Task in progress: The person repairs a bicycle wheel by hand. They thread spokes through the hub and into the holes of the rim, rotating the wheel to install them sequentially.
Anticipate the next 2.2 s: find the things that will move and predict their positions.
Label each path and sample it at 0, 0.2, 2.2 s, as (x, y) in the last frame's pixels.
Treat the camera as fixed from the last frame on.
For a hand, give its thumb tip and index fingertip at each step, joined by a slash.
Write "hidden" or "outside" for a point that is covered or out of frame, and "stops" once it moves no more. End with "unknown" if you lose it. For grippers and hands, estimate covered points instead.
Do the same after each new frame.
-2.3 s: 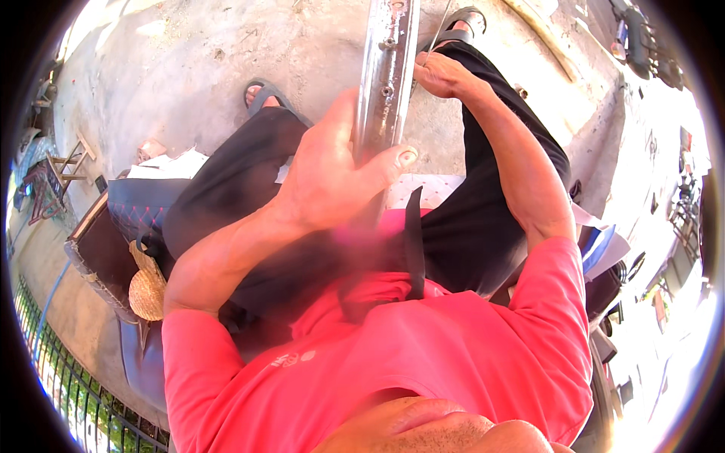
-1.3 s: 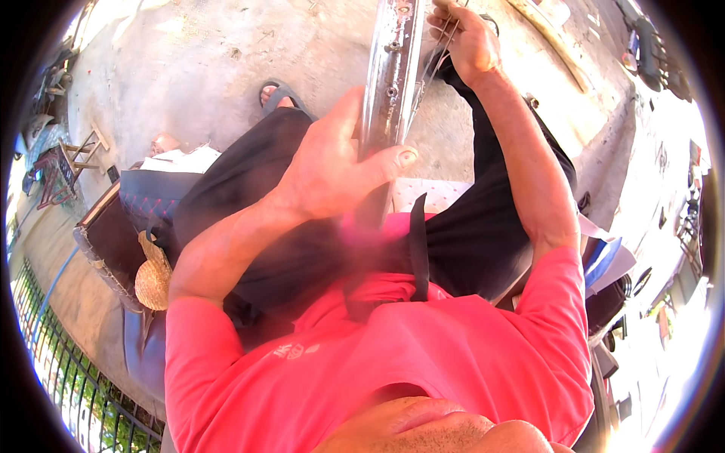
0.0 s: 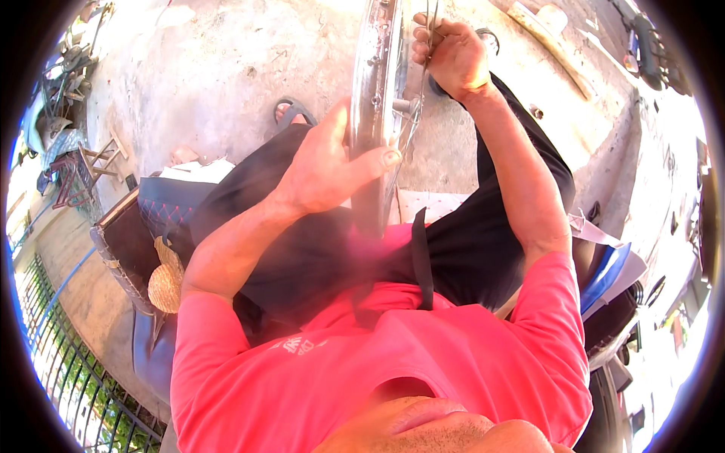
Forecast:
spoked metal bicycle wheel: (383, 108) (383, 109) (407, 100)
thin metal spoke: (431, 36) (438, 22) hidden
left hand: (398, 156)/(385, 114) (399, 157)/(388, 111) (240, 120)/(237, 96)
right hand: (435, 25)/(414, 20) (444, 19)/(427, 22) (461, 45)/(424, 32)

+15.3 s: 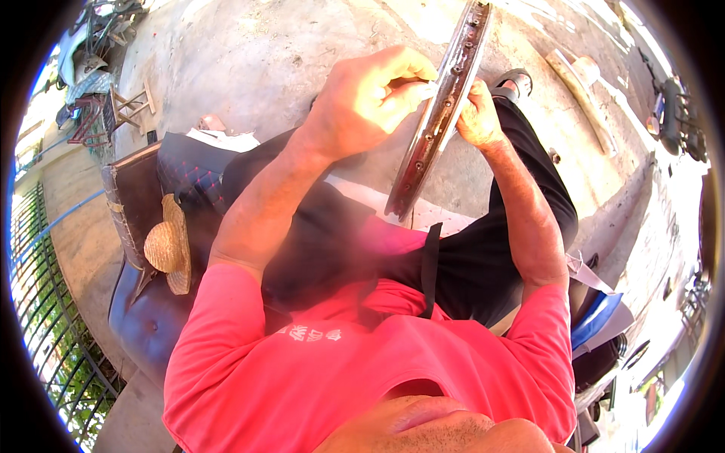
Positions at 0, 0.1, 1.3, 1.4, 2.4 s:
left hand: (422, 89)/(426, 80) (422, 91)/(428, 82) (433, 104)/(444, 98) stops

